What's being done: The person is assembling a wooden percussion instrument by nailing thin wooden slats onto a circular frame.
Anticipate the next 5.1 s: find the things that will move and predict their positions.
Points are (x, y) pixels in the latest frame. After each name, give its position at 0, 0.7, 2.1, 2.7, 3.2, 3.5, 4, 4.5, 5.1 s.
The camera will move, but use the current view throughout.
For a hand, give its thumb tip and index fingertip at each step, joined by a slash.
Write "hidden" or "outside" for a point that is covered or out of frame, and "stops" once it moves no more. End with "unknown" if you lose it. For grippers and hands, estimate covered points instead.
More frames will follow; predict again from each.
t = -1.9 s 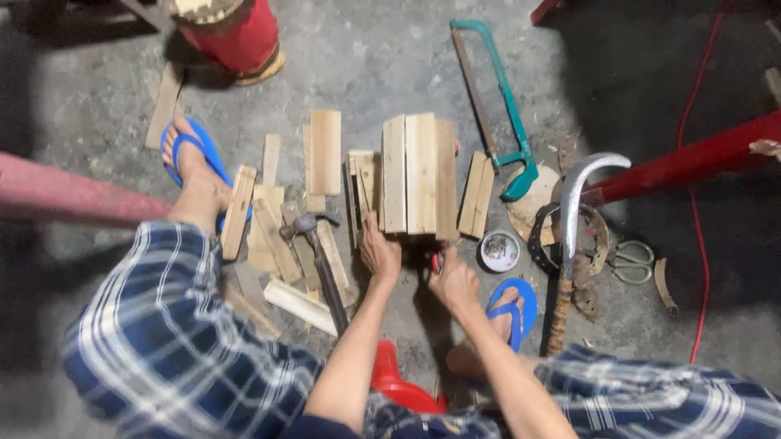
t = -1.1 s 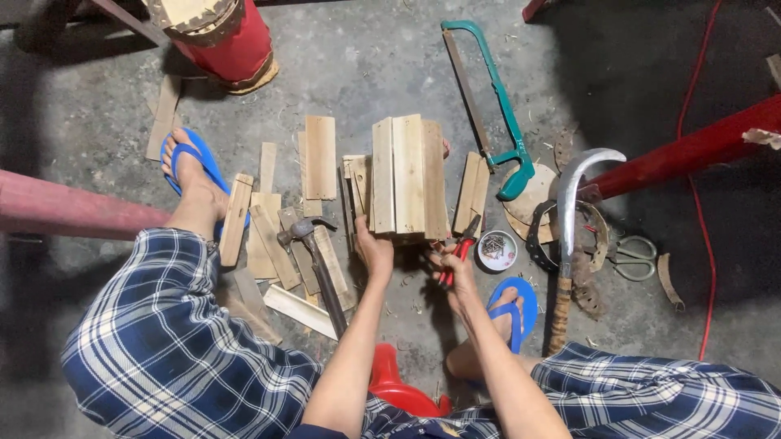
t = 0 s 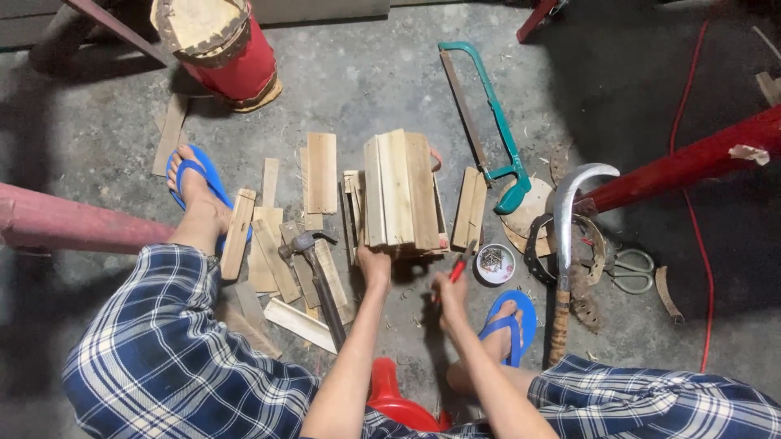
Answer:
wooden slat drum frame: (402, 191) (393, 188) (411, 220) (419, 218) (431, 194) (429, 200) (434, 190) (422, 194) (424, 188)
red-handled pliers: (459, 267) (447, 294) (452, 308) stops
left hand: (383, 254)/(366, 238) (376, 249)/(368, 237) (370, 246)/(369, 229) (381, 204)/(382, 192) (364, 160)/(373, 161) (381, 179)/(376, 163) (424, 255)/(403, 240) (417, 258)/(410, 247) (392, 247)/(388, 231)
right hand: (437, 277)/(445, 275) (436, 305)/(454, 303) (484, 209)/(476, 215) (463, 231)/(464, 213) (456, 228)/(463, 222) (457, 237)/(457, 233) (449, 243)/(450, 241) (449, 248)/(452, 246) (425, 257)/(437, 244)

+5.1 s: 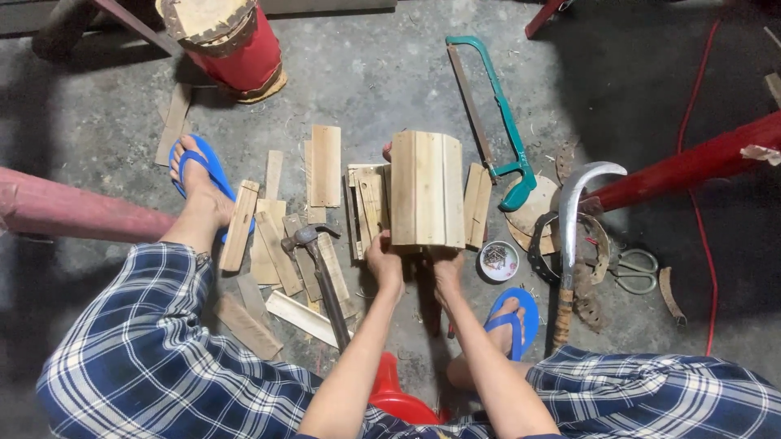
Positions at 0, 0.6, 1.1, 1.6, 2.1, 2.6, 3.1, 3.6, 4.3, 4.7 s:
left hand: (392, 249)/(388, 233) (404, 263)/(378, 251) (409, 271)/(409, 275) (414, 256)/(414, 259) (401, 259)/(393, 251) (391, 253)/(392, 249) (390, 246)/(395, 244) (393, 248)/(396, 248) (401, 249)/(400, 247) (409, 252)/(405, 238)
right hand: (425, 260)/(438, 247) (435, 261)/(448, 252) (433, 257)/(449, 251) (434, 253)/(448, 247) (438, 254)/(450, 246) (437, 257)/(446, 256) (432, 256)/(441, 256) (435, 259)/(447, 253) (436, 252)/(444, 247) (435, 244)/(448, 243)

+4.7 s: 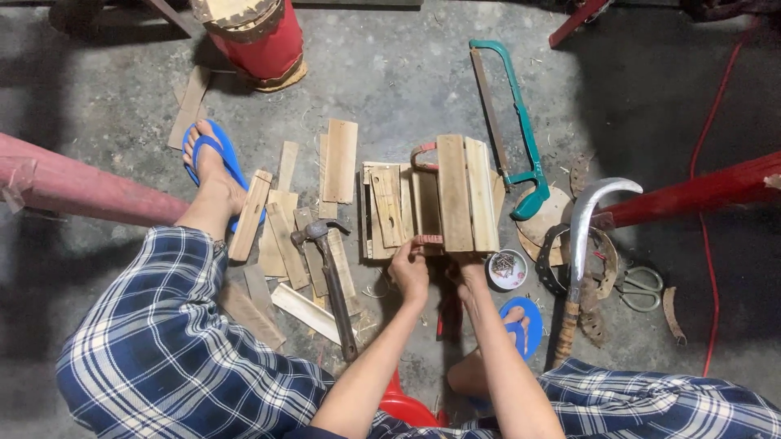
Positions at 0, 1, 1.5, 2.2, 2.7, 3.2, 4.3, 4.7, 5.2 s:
wooden slat drum frame: (458, 195) (440, 198) (437, 202) (443, 203) (439, 206) (443, 207) (440, 208) stops
red-handled pliers: (443, 320) (443, 320) (443, 320) (443, 320) (465, 300) (459, 311) (443, 286) stops
left hand: (423, 252)/(419, 238) (411, 270)/(400, 250) (425, 262)/(425, 261) (421, 260)/(422, 259) (423, 259)/(423, 263) (424, 264)/(419, 268) (422, 266)/(418, 261) (422, 274)/(409, 259) (422, 269)/(411, 260)
right hand: (448, 246)/(458, 246) (441, 258)/(459, 251) (439, 266)/(454, 255) (443, 264)/(449, 255) (446, 303)/(471, 299) (443, 320)/(453, 321) (436, 294)/(450, 286) stops

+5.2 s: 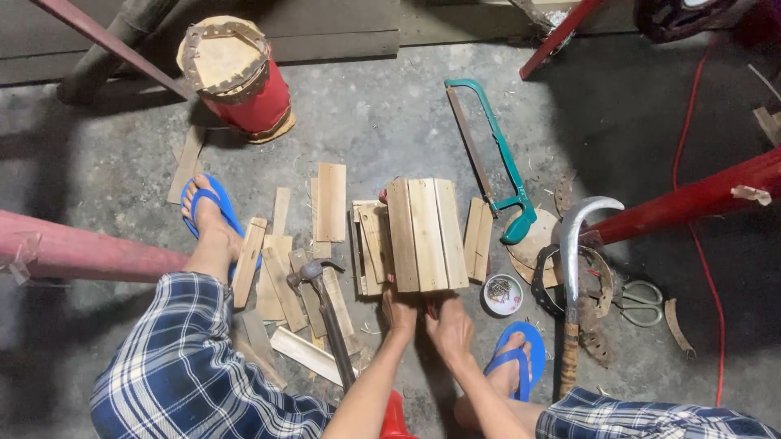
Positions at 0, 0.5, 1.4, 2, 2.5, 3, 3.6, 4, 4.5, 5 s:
wooden slat drum frame: (426, 234) (424, 232) (425, 229) (440, 224) (438, 223) (444, 230) (446, 228) (445, 225) (464, 225) (458, 248)
red-handled pliers: (432, 310) (429, 309) (432, 306) (443, 298) (442, 300) (441, 338) (464, 344) stops
left hand: (417, 294)/(405, 286) (414, 294)/(410, 293) (408, 296)/(405, 298) (409, 272)/(406, 270) (418, 270)/(392, 257) (400, 284)/(405, 249) (412, 268)/(419, 269) (409, 269)/(417, 273) (430, 249)/(433, 255) (437, 233)/(424, 236)
right hand: (428, 314)/(443, 309) (429, 313)/(440, 317) (432, 311)/(444, 312) (443, 308)/(454, 286) (440, 309)/(451, 287) (446, 350)/(450, 330) (465, 275)/(483, 254) (473, 289)/(483, 252) (505, 259)/(509, 233) (485, 247)/(494, 248)

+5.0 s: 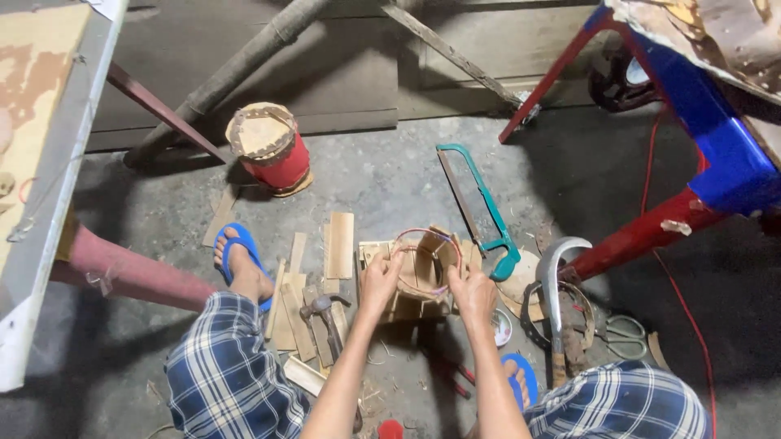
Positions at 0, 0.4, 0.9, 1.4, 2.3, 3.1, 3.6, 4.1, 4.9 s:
wooden slat drum frame: (427, 271) (425, 275) (415, 260) (415, 261) (424, 260) (389, 257) (399, 255) stops
narrow yellowish wooden block: (370, 255) (370, 255) (370, 255) (370, 255) (355, 257) (334, 261) stops
left hand: (406, 255)/(398, 260) (410, 258)/(396, 247) (381, 241)/(383, 233) (355, 225)/(378, 222) (368, 288)/(347, 265) (360, 230)/(358, 218) (366, 229)/(370, 220) (363, 225)/(371, 218) (355, 226)/(365, 221)
right hand: (450, 269)/(462, 272) (453, 259)/(468, 248) (452, 235)/(451, 229) (442, 247)/(455, 231) (459, 244)/(461, 225) (409, 230)/(401, 214) (439, 230)/(444, 216) (426, 233)/(420, 217) (429, 233)/(427, 220)

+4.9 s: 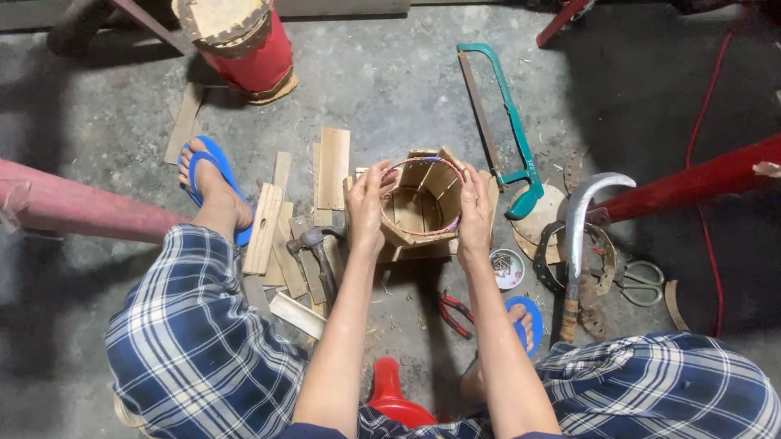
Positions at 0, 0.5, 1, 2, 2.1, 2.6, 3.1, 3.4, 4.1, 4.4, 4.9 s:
wooden slat drum frame: (422, 201) (424, 205) (424, 203) (423, 199) (424, 195) (423, 197) (428, 195) (423, 199) (426, 202) (432, 206) (464, 193)
wide pale wooden slat: (333, 168) (333, 168) (333, 168) (333, 168) (333, 168) (333, 168) (333, 168) (326, 153) (314, 159) (316, 153) (398, 206)
left hand: (376, 167)/(387, 161) (391, 184)/(380, 172) (355, 198)/(348, 188) (386, 206)/(405, 215) (383, 206)/(405, 215) (364, 191)/(384, 187) (325, 207)/(324, 204) (330, 192)/(319, 186) (322, 185)/(321, 184) (319, 184)/(319, 173) (389, 228)/(389, 211)
right hand: (468, 180)/(464, 163) (493, 183)/(475, 165) (493, 188)/(492, 169) (478, 178)/(461, 159) (479, 175)/(463, 157) (467, 178)/(475, 157) (457, 185)/(475, 165) (455, 191)/(469, 171) (448, 194)/(468, 174) (460, 217)/(474, 188) (497, 217)/(503, 175)

